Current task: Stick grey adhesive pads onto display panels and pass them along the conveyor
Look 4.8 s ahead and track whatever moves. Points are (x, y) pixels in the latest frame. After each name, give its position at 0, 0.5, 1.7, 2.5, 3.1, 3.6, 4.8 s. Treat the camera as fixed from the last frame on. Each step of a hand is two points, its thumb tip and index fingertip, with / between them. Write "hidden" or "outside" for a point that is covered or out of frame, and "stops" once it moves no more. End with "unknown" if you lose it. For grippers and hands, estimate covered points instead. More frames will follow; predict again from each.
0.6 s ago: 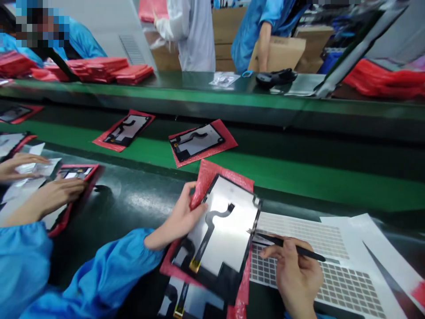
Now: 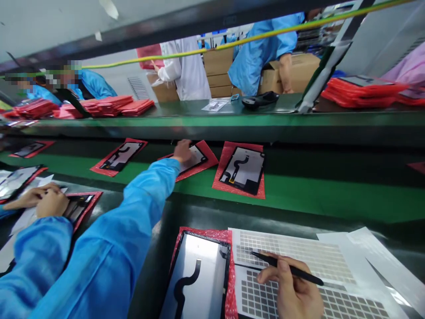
black tweezers: (287, 268) (278, 269) (263, 283) (247, 262) (241, 256) (237, 249) (218, 243)
display panel on red bubble wrap: (191, 159) (178, 169) (185, 298) (189, 294) stops
left hand: (201, 147)/(198, 144) (169, 160)/(168, 160) (150, 299)/(156, 266) outside/(226, 286) (211, 307)/(223, 283) (207, 310)/(220, 283) (194, 294)/(202, 262)
right hand: (278, 259)/(278, 260) (268, 259)/(270, 261) (252, 274)/(256, 277) (238, 257)/(241, 260) (234, 252)/(237, 256) (233, 243)/(234, 248) (212, 241)/(213, 243)

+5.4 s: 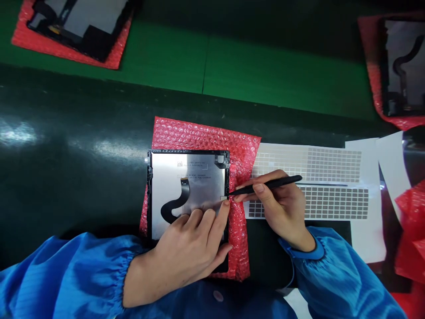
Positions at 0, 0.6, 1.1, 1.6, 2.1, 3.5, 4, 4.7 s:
black tweezers: (267, 185) (325, 153) (314, 160) (313, 161) (317, 158) (258, 166) (278, 171) (411, 199)
display panel on red bubble wrap: (188, 206) (188, 206) (188, 206) (188, 206) (188, 206) (188, 206) (188, 206) (260, 204)
left hand: (224, 237)/(227, 201) (270, 235)/(271, 198) (268, 212)/(272, 179) (268, 210)/(273, 180) (269, 208)/(274, 179) (245, 211)/(252, 193) (103, 93)/(133, 74) (268, 198)/(258, 205)
right hand: (255, 183)/(254, 184) (318, 146)/(310, 153) (296, 160)/(300, 155) (296, 161)/(298, 156) (307, 154)/(306, 155) (246, 164)/(247, 165) (266, 168)/(266, 170) (406, 191)/(395, 192)

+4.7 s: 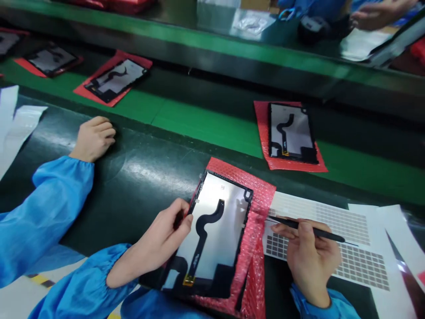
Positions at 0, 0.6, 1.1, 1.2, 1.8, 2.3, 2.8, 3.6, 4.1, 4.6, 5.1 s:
black tweezers: (307, 229) (322, 236) (335, 242) (342, 242) (378, 248) (318, 250) (316, 248) (324, 246) (309, 236) (308, 237) (319, 238)
display panel on red bubble wrap: (211, 235) (232, 113) (210, 125) stops
display panel on red bubble wrap: (292, 133) (292, 133) (275, 132) (275, 130) (227, 233) (236, 234) stops
left hand: (191, 213)/(185, 221) (218, 97)/(214, 90) (262, 132)/(253, 129) (265, 128)/(256, 126) (218, 224)/(197, 213) (239, 266)/(238, 263) (277, 292)/(275, 258) (278, 290)/(277, 258) (267, 270)/(269, 240) (266, 270)/(270, 239) (266, 269)/(268, 235)
right hand: (301, 220)/(300, 222) (321, 229)/(312, 229) (335, 233)/(323, 232) (344, 235)/(329, 233) (376, 238)/(359, 236) (307, 247)/(303, 244) (303, 243)/(299, 242) (317, 239)/(311, 242) (301, 230)/(300, 233) (297, 231)/(298, 232) (312, 231)/(310, 232)

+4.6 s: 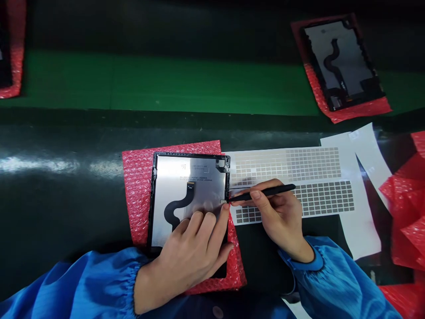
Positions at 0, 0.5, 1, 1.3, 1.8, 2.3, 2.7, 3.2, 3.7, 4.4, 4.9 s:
black tweezers: (263, 193) (274, 192) (274, 170) (274, 169) (273, 168) (287, 164) (205, 179) (189, 178) (188, 177) (215, 175) (275, 173)
display panel on red bubble wrap: (189, 211) (189, 211) (189, 211) (189, 211) (189, 211) (189, 212) (193, 213) (190, 209) (190, 209) (190, 209) (185, 225)
left hand: (227, 239)/(227, 205) (226, 237)/(224, 202) (236, 209)/(237, 179) (232, 207)/(238, 180) (232, 207)/(238, 180) (243, 229)/(244, 191) (189, 233)/(204, 206) (199, 233)/(204, 211) (194, 231)/(199, 208) (166, 218)/(163, 214) (161, 202)/(153, 193)
right hand: (252, 190)/(252, 191) (266, 186)/(265, 187) (260, 167)/(262, 166) (258, 169)/(259, 167) (258, 170)/(258, 168) (279, 156)/(279, 161) (191, 171)/(197, 178) (177, 175)/(182, 177) (176, 175)/(181, 177) (205, 169)/(209, 171) (267, 165)/(267, 168)

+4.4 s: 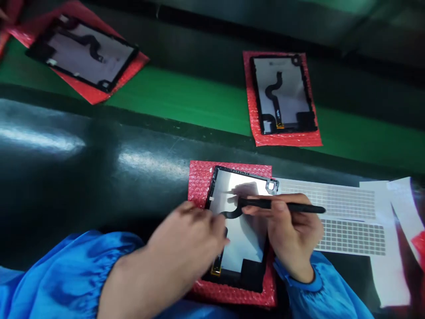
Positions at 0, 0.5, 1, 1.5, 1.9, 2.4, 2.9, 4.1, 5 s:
black tweezers: (284, 206) (327, 211) (338, 220) (347, 227) (369, 227) (345, 224) (324, 231) (316, 237) (300, 221)
display panel on red bubble wrap: (237, 228) (246, 242) (204, 56) (229, 74) stops
display panel on red bubble wrap: (284, 94) (284, 94) (284, 94) (262, 91) (252, 83) (221, 245) (227, 228) stops
left hand: (217, 229)/(212, 224) (224, 216)/(213, 205) (171, 31)/(164, 24) (222, 82)/(214, 85) (223, 62)/(211, 55) (203, 246)/(173, 189) (228, 261)/(246, 246) (269, 282)/(270, 251) (254, 255)/(258, 228)
right hand: (275, 198)/(274, 199) (322, 204)/(316, 205) (333, 212)/(326, 211) (344, 216)/(334, 218) (371, 221)/(353, 216) (341, 219)/(329, 214) (310, 227)/(306, 225) (302, 234)/(302, 233) (291, 216)/(290, 217)

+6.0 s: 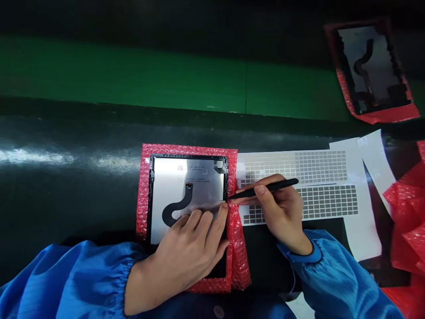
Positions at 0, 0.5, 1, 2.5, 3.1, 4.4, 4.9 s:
black tweezers: (264, 189) (284, 175) (283, 176) (187, 176) (185, 175) (323, 177) (329, 178)
display panel on red bubble wrap: (187, 214) (187, 214) (187, 214) (187, 214) (187, 214) (175, 150) (142, 33)
left hand: (223, 237)/(224, 204) (248, 225)/(246, 189) (248, 224)/(246, 187) (190, 235)/(205, 212) (197, 231)/(198, 216) (142, 128)/(112, 100) (196, 45)/(185, 44)
right hand: (256, 187)/(256, 189) (271, 171)/(273, 171) (267, 177)/(268, 173) (171, 173)/(180, 178) (170, 174)/(177, 177) (314, 167)/(309, 170) (325, 168)/(314, 171)

